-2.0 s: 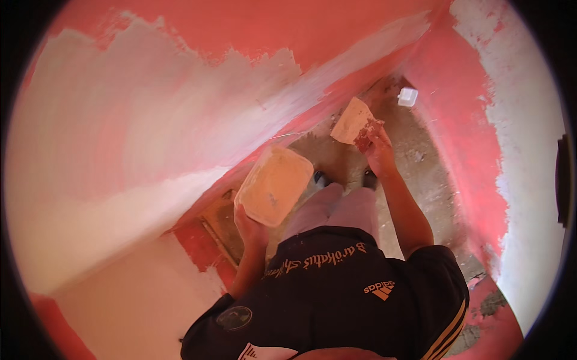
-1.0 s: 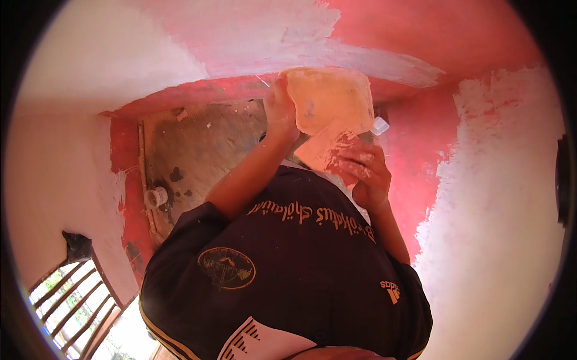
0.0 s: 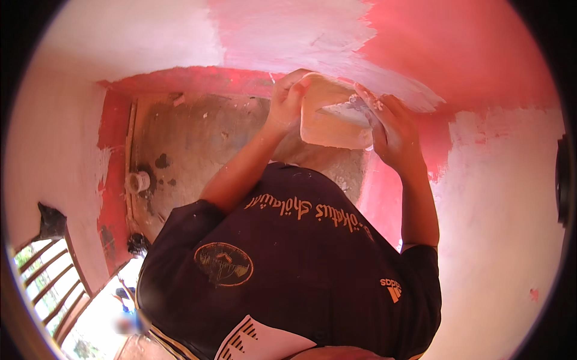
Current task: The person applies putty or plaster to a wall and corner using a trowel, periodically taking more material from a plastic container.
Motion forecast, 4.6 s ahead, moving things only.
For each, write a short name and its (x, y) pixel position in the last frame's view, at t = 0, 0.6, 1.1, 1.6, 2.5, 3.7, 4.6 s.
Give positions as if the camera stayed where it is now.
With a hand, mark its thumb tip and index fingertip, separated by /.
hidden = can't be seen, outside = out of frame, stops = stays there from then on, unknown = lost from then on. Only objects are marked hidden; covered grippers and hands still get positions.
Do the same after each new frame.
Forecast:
rectangular plastic putty container: (334, 113) (277, 92) (280, 72) (288, 63) (274, 61) (325, 90) (340, 99)
wide putty scraper: (350, 110) (284, 88) (284, 67) (331, 50) (293, 78) (347, 122) (394, 124)
left hand: (307, 79)/(321, 80) (245, 60)/(262, 62) (252, 43)/(270, 46) (247, 50)/(263, 42) (254, 69)/(249, 52) (296, 81)/(303, 77) (326, 75)/(332, 81)
right hand: (375, 114)/(361, 88) (303, 89)/(282, 68) (308, 68)/(294, 45) (354, 52)/(356, 31) (302, 67)/(296, 47) (364, 115)/(362, 100) (397, 130)/(398, 127)

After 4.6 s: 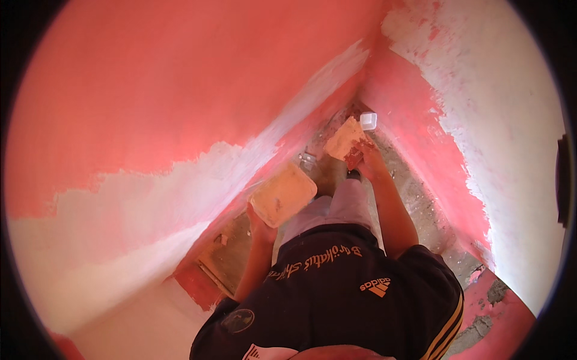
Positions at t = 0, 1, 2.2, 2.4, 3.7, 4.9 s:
rectangular plastic putty container: (282, 194) (285, 175) (293, 178) (293, 171) (298, 167) (249, 231)
wide putty scraper: (347, 141) (370, 58) (336, 85) (368, 66) (334, 95) (349, 57)
left hand: (250, 201)/(263, 188) (251, 186)/(261, 172) (263, 186)/(266, 176) (265, 177)/(266, 169) (262, 181)/(273, 167) (213, 246)/(226, 229)
right hand: (355, 143)/(354, 137) (367, 64)/(368, 59) (336, 90)/(338, 81) (361, 72)/(364, 67) (343, 99)/(342, 93) (345, 73)/(344, 73)

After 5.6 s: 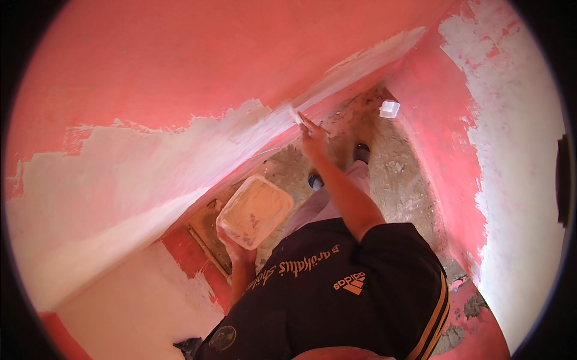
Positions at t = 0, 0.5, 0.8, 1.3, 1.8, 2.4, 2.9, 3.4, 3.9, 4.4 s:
rectangular plastic putty container: (255, 212) (260, 206) (269, 195) (287, 174) (317, 163) (292, 188) (249, 209) (240, 215) stops
wide putty scraper: (296, 116) (312, 100) (426, 44) (419, 58) (391, 72) (320, 98) (338, 75) (306, 98) (285, 112) (263, 134)
left hand: (214, 227)/(229, 208) (221, 217)/(234, 198) (226, 205)/(241, 188) (240, 182)/(252, 161) (281, 168)/(286, 152) (246, 194)/(262, 176) (211, 213)/(224, 198) (206, 216)/(216, 205) (205, 223)/(216, 208) (200, 219)/(215, 205)
right hand: (301, 123)/(301, 112) (316, 116)/(313, 118) (424, 54)/(420, 53) (423, 61)/(417, 63) (389, 81)/(388, 80) (322, 110)/(322, 96) (336, 90)/(339, 88) (300, 115)/(302, 106) (281, 130)/(282, 123) (265, 142)/(269, 128)

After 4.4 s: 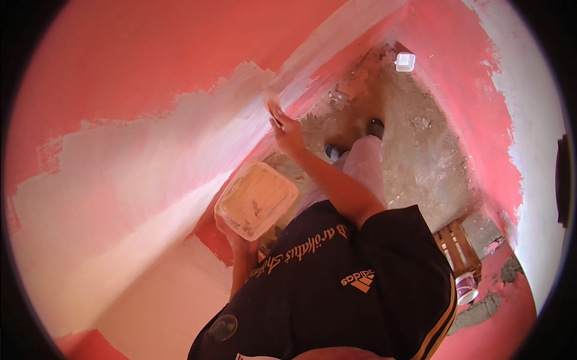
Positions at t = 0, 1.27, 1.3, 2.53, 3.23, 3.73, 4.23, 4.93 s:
rectangular plastic putty container: (257, 201) (249, 208) (249, 210) (249, 201) (297, 144) (335, 107) (350, 94) (346, 96)
wide putty scraper: (271, 103) (270, 97) (266, 99) hidden (421, 8) (418, 4) outside (418, 7)
left hand: (216, 208)/(231, 190) (216, 221)/(220, 204) (217, 222)/(220, 205) (222, 203)/(228, 187) (236, 150)/(262, 130) (281, 104)/(291, 95) (292, 91)/(308, 83) (336, 89)/(313, 85)
right hand: (275, 111)/(277, 96) (275, 109)/(277, 90) (270, 116)/(271, 98) (368, 66)/(367, 58) (419, 13)/(414, 13) (415, 10)/(415, 6) outside (406, 5)/outside

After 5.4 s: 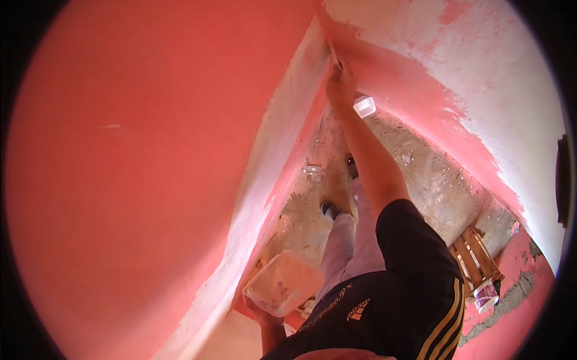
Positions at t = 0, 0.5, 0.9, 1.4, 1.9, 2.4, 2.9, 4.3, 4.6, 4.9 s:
rectangular plastic putty container: (283, 283) (291, 286) (293, 283) (283, 279) (279, 280) (269, 293) (252, 311) (261, 294) (288, 291) (288, 298)
wide putty scraper: (335, 58) (321, 57) (323, 63) (318, 78) (339, 63) (293, 150) (244, 251) (278, 295) (297, 342) (323, 329)
left hand: (263, 291)/(258, 277) (275, 295)/(266, 281) (262, 292)/(268, 276) (267, 287)/(258, 271) (247, 290)/(255, 269) (232, 299)/(246, 280) (225, 323)/(231, 306) (235, 308)/(236, 289) (250, 305)/(249, 285) (247, 311)/(253, 301)
right hand: (334, 75)/(334, 60) (323, 74)/(321, 60) (319, 84)/(319, 70) (320, 101)/(322, 92) (338, 74)/(339, 66) (321, 142)/(323, 131) (260, 248)/(249, 242) (308, 310)/(298, 295) (327, 349)/(313, 346) (356, 331)/(340, 336)

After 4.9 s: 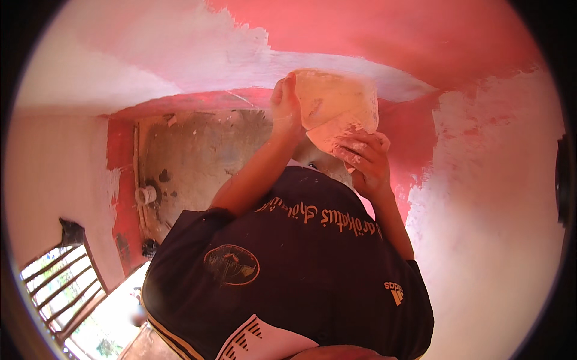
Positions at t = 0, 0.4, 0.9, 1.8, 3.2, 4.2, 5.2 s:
rectangular plastic putty container: (335, 101) (319, 100) (268, 95) (210, 111) (287, 149) (277, 144) (250, 117)
wide putty scraper: (337, 135) (350, 112) (268, 113) (211, 115) (308, 156) (317, 142) (433, 91)
left hand: (289, 75)/(301, 78) (276, 83)/(282, 83) (229, 81)/(240, 81) (185, 91)/(194, 89) (245, 130)/(259, 127) (244, 122)/(246, 122) (221, 104)/(231, 103)
right hand: (350, 160)/(339, 152) (372, 129)/(365, 117) (287, 111)/(272, 108) (222, 115)/(212, 105) (326, 150)/(327, 130) (331, 155)/(335, 146) (423, 90)/(424, 92)

